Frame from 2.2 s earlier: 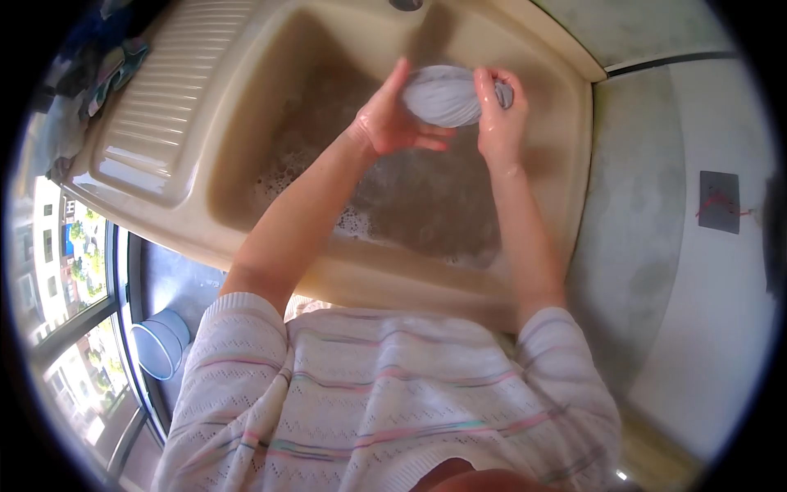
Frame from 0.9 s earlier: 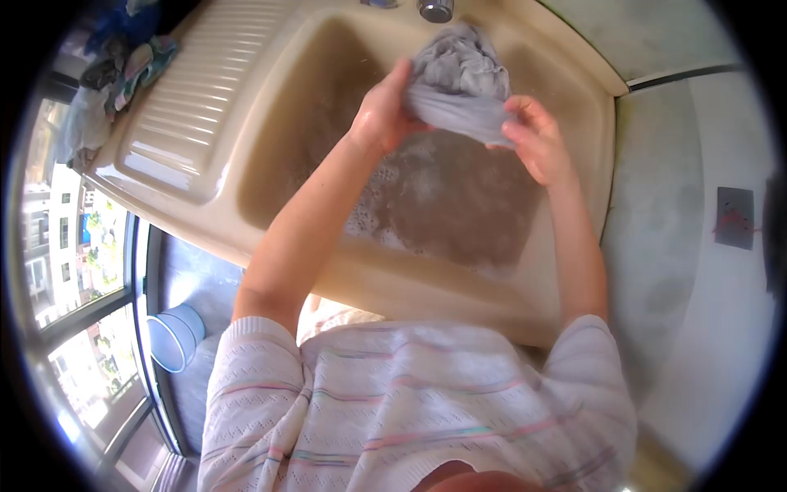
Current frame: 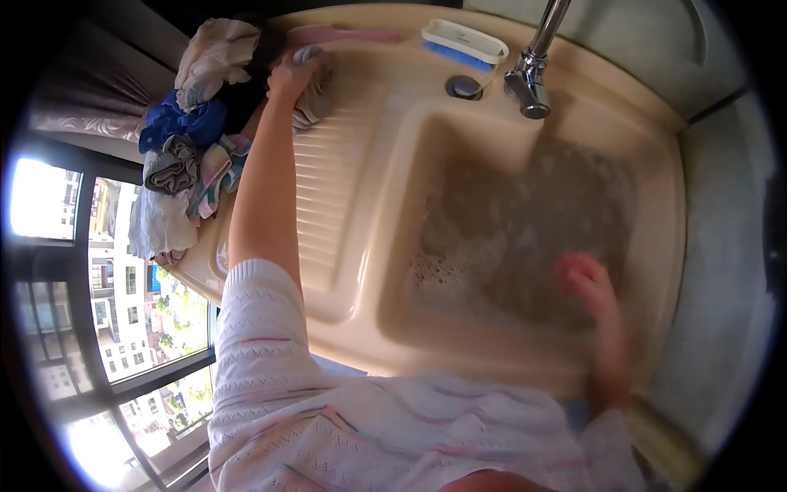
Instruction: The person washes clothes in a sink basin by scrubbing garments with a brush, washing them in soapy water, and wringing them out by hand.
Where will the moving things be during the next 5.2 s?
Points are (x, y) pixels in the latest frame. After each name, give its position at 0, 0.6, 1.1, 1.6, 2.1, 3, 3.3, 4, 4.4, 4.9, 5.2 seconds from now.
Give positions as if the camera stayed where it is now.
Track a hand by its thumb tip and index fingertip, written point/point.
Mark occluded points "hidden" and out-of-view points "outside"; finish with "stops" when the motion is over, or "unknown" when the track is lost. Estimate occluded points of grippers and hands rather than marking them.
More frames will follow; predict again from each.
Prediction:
light grey cloth: (312, 86) (466, 82) (468, 80) (340, 238) (350, 137) (616, 191) (623, 110) (565, 82) (666, 162) (579, 194) (431, 94)
white scrub brush with blue bristles: (464, 44) (464, 44) (464, 44) (464, 44) (466, 43) (470, 41) (425, 97) (340, 132) (334, 142) (344, 160) (344, 160)
pink-handled brush with yellow bristles: (342, 34) (342, 34) (342, 34) (342, 34) (342, 34) (342, 34) (342, 34) (342, 34) (342, 34) (328, 34) (292, 53)
left hand: (328, 63)/(297, 51) (460, 92)/(466, 71) (461, 92)/(470, 70) (347, 223)/(349, 191) (386, 148)/(378, 109) (477, 57)/(496, 33) (437, 102)/(435, 55) (357, 151)/(340, 110) (350, 163)/(335, 122) (371, 46)/(379, 32) (325, 73)/(329, 66)
right hand: (570, 274)/(565, 263) (571, 270)/(567, 262) (564, 272)/(561, 263) (570, 275)/(568, 267) (571, 277)/(568, 269) (640, 167)/(622, 155) (634, 98)/(621, 68) (572, 84)/(565, 69) (670, 143)/(664, 134) (620, 188)/(595, 156) (435, 73)/(433, 49)

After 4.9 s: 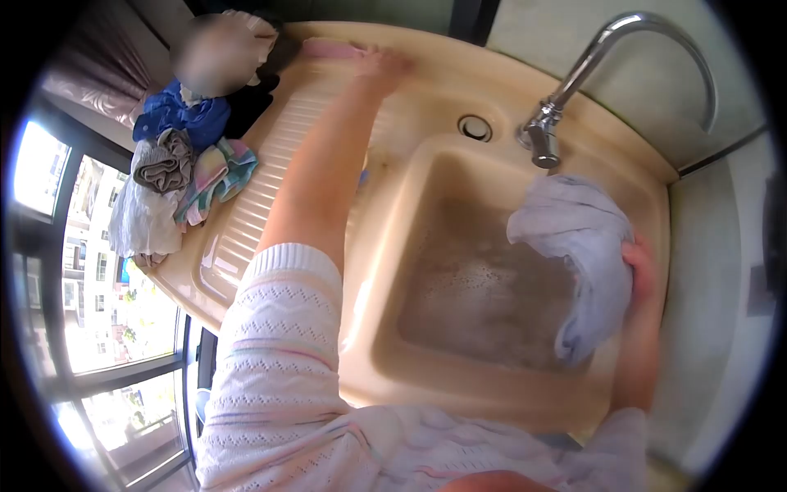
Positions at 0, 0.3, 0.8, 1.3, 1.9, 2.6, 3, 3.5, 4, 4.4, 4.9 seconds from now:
light grey cloth: (584, 246) (465, 138) (399, 51) (496, 119) (500, 147) (480, 188) (512, 226) (500, 232) (392, 129) (397, 100) (392, 99)
pink-handled brush with yellow bristles: (348, 50) (318, 64) (288, 149) (289, 151) (295, 151) (298, 150) (299, 153) (305, 141) stops
left hand: (391, 70)/(400, 57) (348, 92)/(354, 86) (304, 193)/(302, 173) (299, 194)/(301, 178) (306, 198)/(309, 181) (302, 200)/(308, 181) (315, 221)/(314, 183) (407, 153)/(400, 158) (438, 79)/(444, 71) (489, 114)/(493, 104) (456, 112)/(453, 103)
right hand: (623, 244)/(601, 212) (476, 118)/(473, 91) (340, 63)/(339, 59) (474, 82)/(476, 78) (460, 128)/(459, 119) (459, 135)/(463, 133) (508, 184)/(508, 170) (512, 198)/(499, 174) (495, 295)/(491, 275) (532, 309)/(528, 299) (532, 312)/(529, 304)

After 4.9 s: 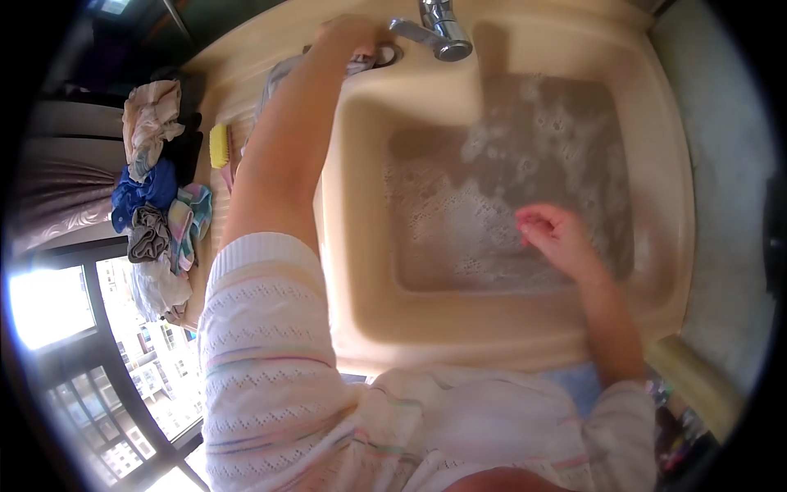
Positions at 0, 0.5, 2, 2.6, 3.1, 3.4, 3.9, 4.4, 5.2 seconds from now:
light grey cloth: (293, 74) (289, 77) (287, 84) (317, 84) (316, 87) (284, 86) (345, 67) (321, 94) (314, 91)
left hand: (361, 50)/(356, 43) (370, 38)/(363, 26) (360, 63)/(374, 55) (341, 31)/(356, 26) (345, 22)/(353, 28) (382, 33)/(375, 34) (365, 43)/(361, 35) (372, 46)/(356, 45) (363, 46)/(363, 45)
right hand: (523, 227)/(518, 218) (520, 233)/(516, 222) (519, 238)/(512, 228) (518, 235)/(513, 226) (518, 240)/(513, 229) (516, 238)/(511, 227) (520, 240)/(514, 231) (514, 241)/(508, 230) (517, 234)/(513, 225)

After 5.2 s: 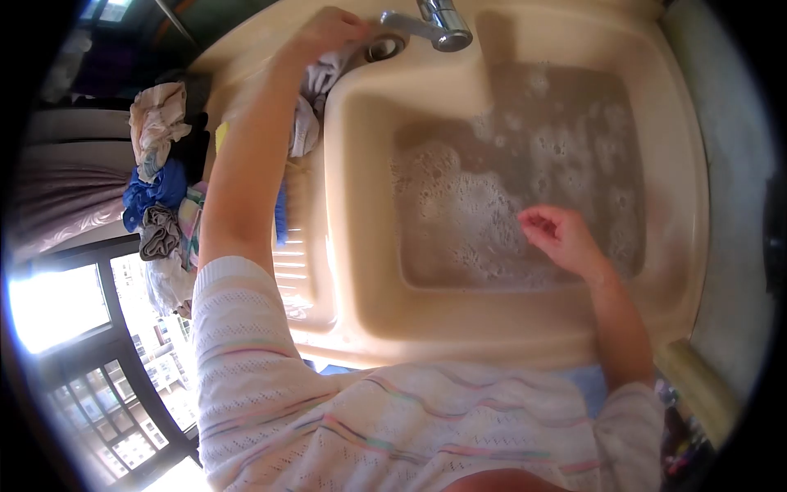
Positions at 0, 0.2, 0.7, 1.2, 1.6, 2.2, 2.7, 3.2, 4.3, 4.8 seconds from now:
light grey cloth: (317, 86) (322, 89) (323, 90) (317, 109) (311, 119) (354, 57) (314, 92) (261, 119) (281, 127) (288, 85)
left hand: (365, 38)/(365, 37) (363, 26)/(356, 21) (371, 30)/(364, 19) (387, 27)/(384, 29) (396, 27)/(392, 30) (362, 38)/(360, 29) (335, 40)/(339, 38) (233, 65)/(245, 49) (262, 75)/(259, 63) (376, 27)/(369, 22)
right hand: (527, 229)/(523, 220) (528, 229)/(523, 218) (531, 234)/(525, 222) (528, 237)/(522, 226) (526, 237)/(518, 225) (531, 233)/(526, 223) (530, 219)/(525, 209) (310, 68)/(306, 47) (277, 48)/(278, 52) (549, 186)/(536, 173)

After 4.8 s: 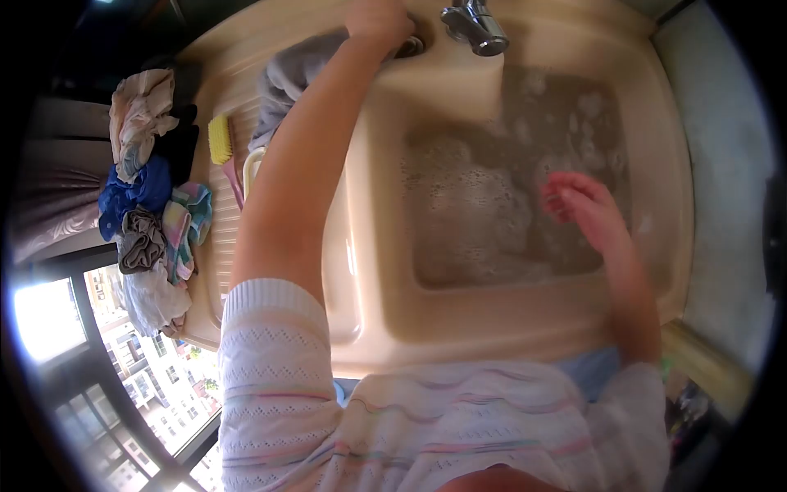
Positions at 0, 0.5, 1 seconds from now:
left hand: (396, 24)/(387, 19) (393, 37)/(409, 35) (399, 37)/(398, 36)
right hand: (564, 187)/(550, 175) (571, 208)/(558, 195) (574, 202)/(561, 190)

